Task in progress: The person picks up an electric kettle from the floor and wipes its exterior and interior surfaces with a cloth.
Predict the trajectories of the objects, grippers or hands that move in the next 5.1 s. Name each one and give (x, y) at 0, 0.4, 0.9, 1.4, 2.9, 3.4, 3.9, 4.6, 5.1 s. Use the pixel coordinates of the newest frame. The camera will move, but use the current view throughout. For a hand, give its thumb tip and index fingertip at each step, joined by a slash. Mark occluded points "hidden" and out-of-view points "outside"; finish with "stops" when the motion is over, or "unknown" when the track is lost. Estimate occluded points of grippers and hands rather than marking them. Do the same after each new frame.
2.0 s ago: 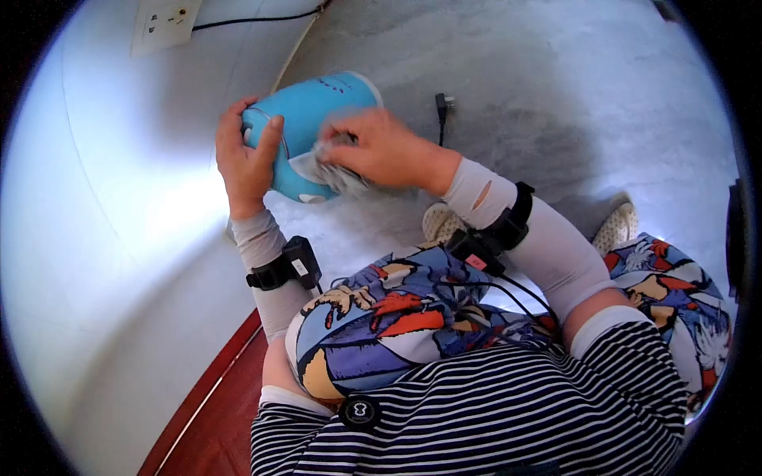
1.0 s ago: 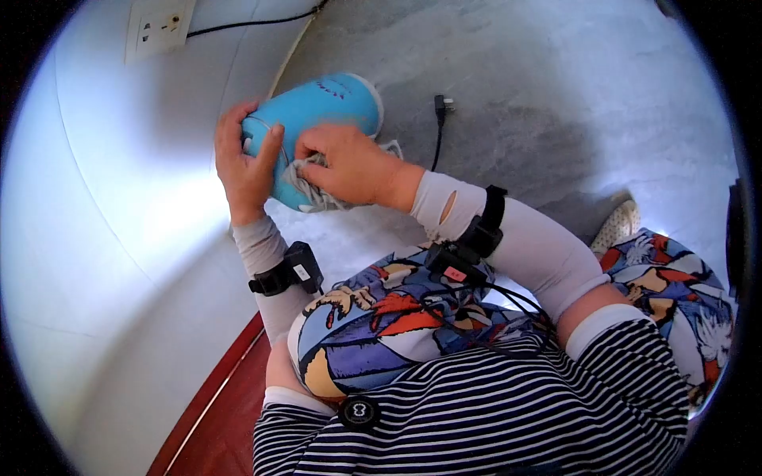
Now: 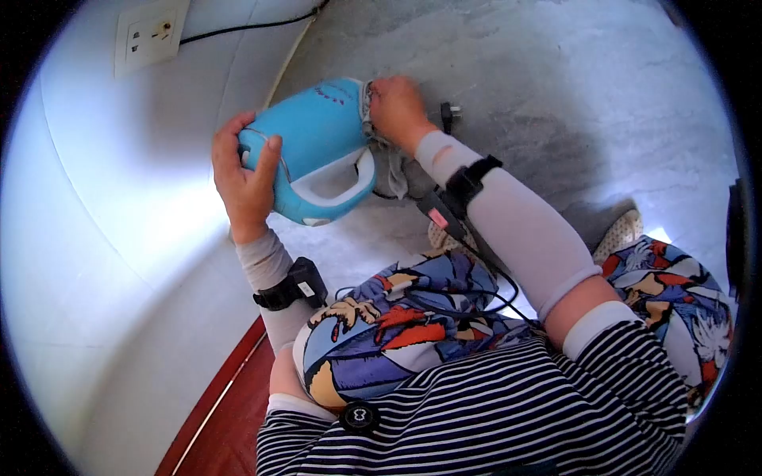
blue electric kettle: (307, 143) (308, 141) (304, 133) (299, 138) (298, 140) (298, 147) (298, 144) (290, 146) (289, 141)
grey cleaning cloth: (381, 143) (385, 134) (394, 136) (388, 129) (383, 124) (343, 129) (351, 139) (363, 139) (330, 130)
left hand: (275, 139)/(250, 119) (283, 152)/(259, 118) (283, 148)/(260, 113) (279, 149)/(257, 117) (276, 147)/(256, 117) (281, 146)/(262, 118) (277, 144)/(259, 118) (242, 145)/(242, 111) (226, 154)/(234, 101)
right hand: (375, 99)/(375, 95) (373, 102)/(369, 92) (382, 130)/(385, 128) (375, 125)/(371, 116) (364, 97)/(360, 91) (327, 121)/(326, 111) (322, 157)/(323, 144) (311, 135)/(316, 126) (287, 134)/(293, 125)

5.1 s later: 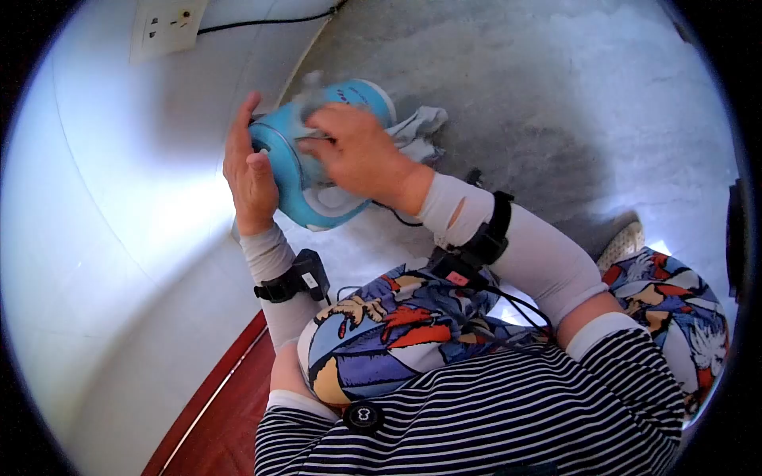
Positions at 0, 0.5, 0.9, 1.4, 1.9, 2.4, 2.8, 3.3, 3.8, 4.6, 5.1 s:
blue electric kettle: (317, 145) (316, 149) (315, 149) (316, 146) (310, 142) (308, 142) (313, 137) (330, 128) (319, 132) (324, 119) (320, 127)
grey cleaning cloth: (357, 133) (340, 127) (345, 134) (350, 121) (374, 129) (375, 126) (350, 128) (352, 133) (358, 102) (396, 108) (366, 122)
left hand: (252, 158)/(255, 98) (257, 159)/(252, 95) (255, 160)/(250, 96) (264, 152)/(254, 92) (257, 151)/(246, 91) (241, 164)/(243, 94) (272, 157)/(226, 126) (325, 176)/(265, 103) (325, 185)/(265, 91) (312, 152)/(269, 99) (312, 160)/(271, 103)
right hand: (312, 136)/(317, 126) (282, 120)/(290, 110) (303, 133)/(311, 122) (302, 121)/(313, 112) (335, 114)/(344, 106) (344, 104)/(355, 103) (332, 131)/(346, 130) (336, 154)/(343, 134) (331, 68)/(344, 60) (340, 110)/(351, 102) (323, 100)/(332, 94)

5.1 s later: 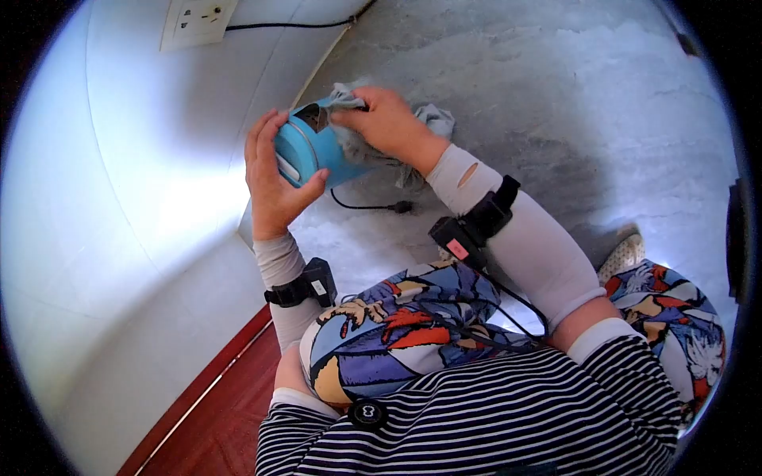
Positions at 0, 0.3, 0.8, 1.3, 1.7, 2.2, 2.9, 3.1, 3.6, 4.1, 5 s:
blue electric kettle: (331, 140) (333, 138) (333, 142) (347, 138) (343, 144) (329, 141) (328, 142) (331, 140) (331, 140) (331, 135) (316, 138)
grey cleaning cloth: (375, 137) (367, 120) (400, 134) (429, 151) (418, 145) (352, 150) (395, 106) (342, 181) (391, 125) (393, 110) (368, 119)
left hand: (322, 171)/(287, 116) (322, 172)/(285, 117) (321, 174)/(283, 121) (328, 148)/(290, 114) (320, 139)/(279, 120) (299, 132)/(261, 119) (291, 128)/(257, 116) (294, 128)/(261, 117) (293, 123)/(260, 115) (287, 119)/(259, 115) (301, 153)/(249, 125)
right hand: (335, 115)/(344, 110) (328, 134)/(338, 121) (358, 144)/(362, 134) (428, 124)/(434, 109) (427, 159)/(423, 140) (357, 179)/(352, 154) (382, 128)/(388, 114) (343, 196)/(339, 171) (381, 148)/(384, 131) (392, 137)/(393, 125) (361, 133)/(365, 118)

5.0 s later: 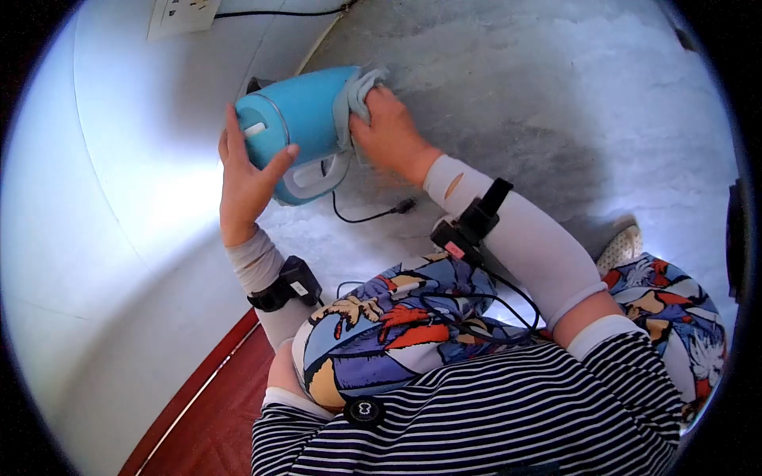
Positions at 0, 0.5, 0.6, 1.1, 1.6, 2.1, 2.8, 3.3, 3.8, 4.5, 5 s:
blue electric kettle: (300, 124) (299, 128) (302, 128) (304, 128) (301, 125) (309, 122) (319, 118) (322, 119) (327, 109) (332, 105) (334, 107)
grey cleaning cloth: (355, 102) (353, 102) (372, 99) (338, 105) (377, 88) (383, 152) (363, 134) (364, 146) (396, 107) (387, 104) (414, 81)
left hand: (283, 140)/(230, 112) (279, 135)/(229, 121) (272, 126)/(231, 124) (264, 122)/(227, 130) (280, 141)/(226, 133) unknown
right hand: (348, 118)/(352, 101) (341, 132)/(343, 110) (365, 118)/(368, 101) (347, 148)/(342, 134) (380, 94)/(377, 73) (385, 148)/(378, 137) (374, 161)/(363, 152) (382, 163)/(375, 150) (387, 117)/(387, 91) (366, 107)/(371, 90) (395, 74)/(406, 66)

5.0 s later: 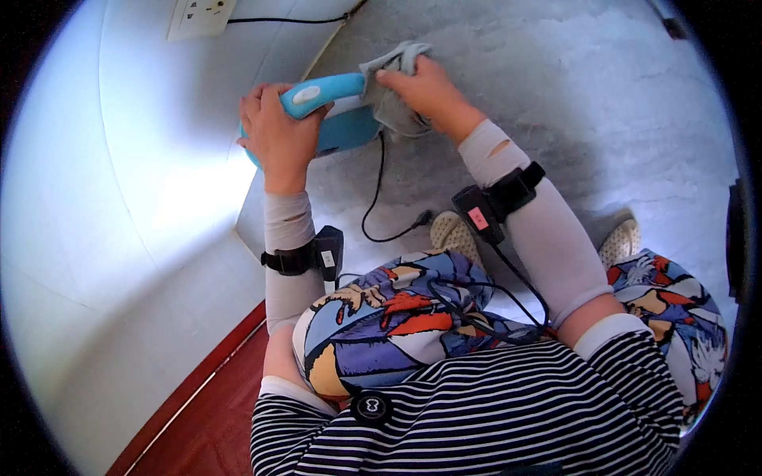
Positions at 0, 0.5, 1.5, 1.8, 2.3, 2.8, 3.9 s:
blue electric kettle: (317, 119) (307, 117) (317, 112) (309, 121) (304, 129) (292, 131) (290, 145)
grey cleaning cloth: (395, 88) (254, 60) (346, 97) (328, 82) (342, 119) (347, 111) (298, 109)
left hand: (322, 110)/(288, 90) (197, 141)/(235, 112) (323, 122)/(302, 83) (298, 117)/(280, 88) (295, 114)/(267, 99) (277, 112)/(255, 103) (256, 112)/(251, 107)
right hand: (375, 82)/(388, 74) (254, 129)/(253, 104) (357, 111)/(342, 74) (342, 104)/(320, 69) (337, 161)/(327, 123) (333, 163)/(322, 131) (297, 123)/(277, 86)

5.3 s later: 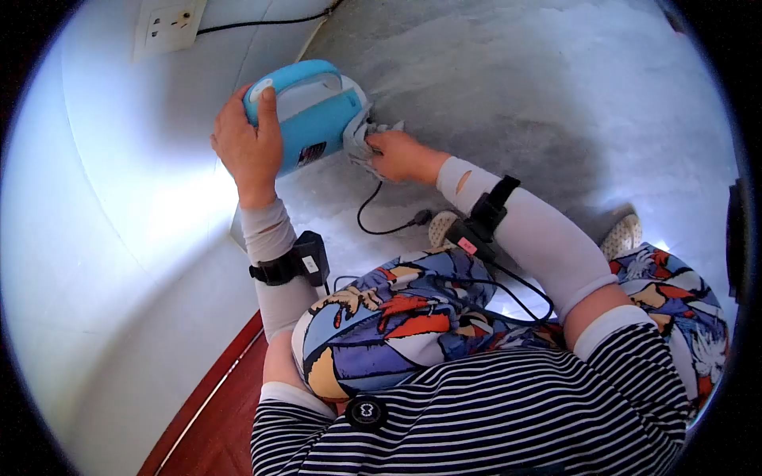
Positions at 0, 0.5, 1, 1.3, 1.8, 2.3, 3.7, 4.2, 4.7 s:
blue electric kettle: (305, 119) (304, 127) (286, 133) (285, 134) (285, 135) (283, 134) (279, 129) stops
grey cleaning cloth: (364, 140) (366, 87) (274, 115) (342, 81) (341, 109) (328, 109) (304, 105) (316, 112) (347, 104)
left hand: (269, 92)/(252, 87) (249, 121)/(240, 118) (228, 127)/(222, 121) (227, 130)/(222, 125) (230, 128)/(225, 123) (228, 123)/(225, 119) (227, 121)/(221, 118) stops
right hand: (372, 152)/(370, 140) (366, 97)/(365, 81) (303, 146)/(287, 129) (352, 114)/(338, 95) (349, 131)/(340, 113) (341, 134)/(330, 116) (322, 133)/(308, 119) (338, 125)/(324, 108) (354, 119)/(349, 111)

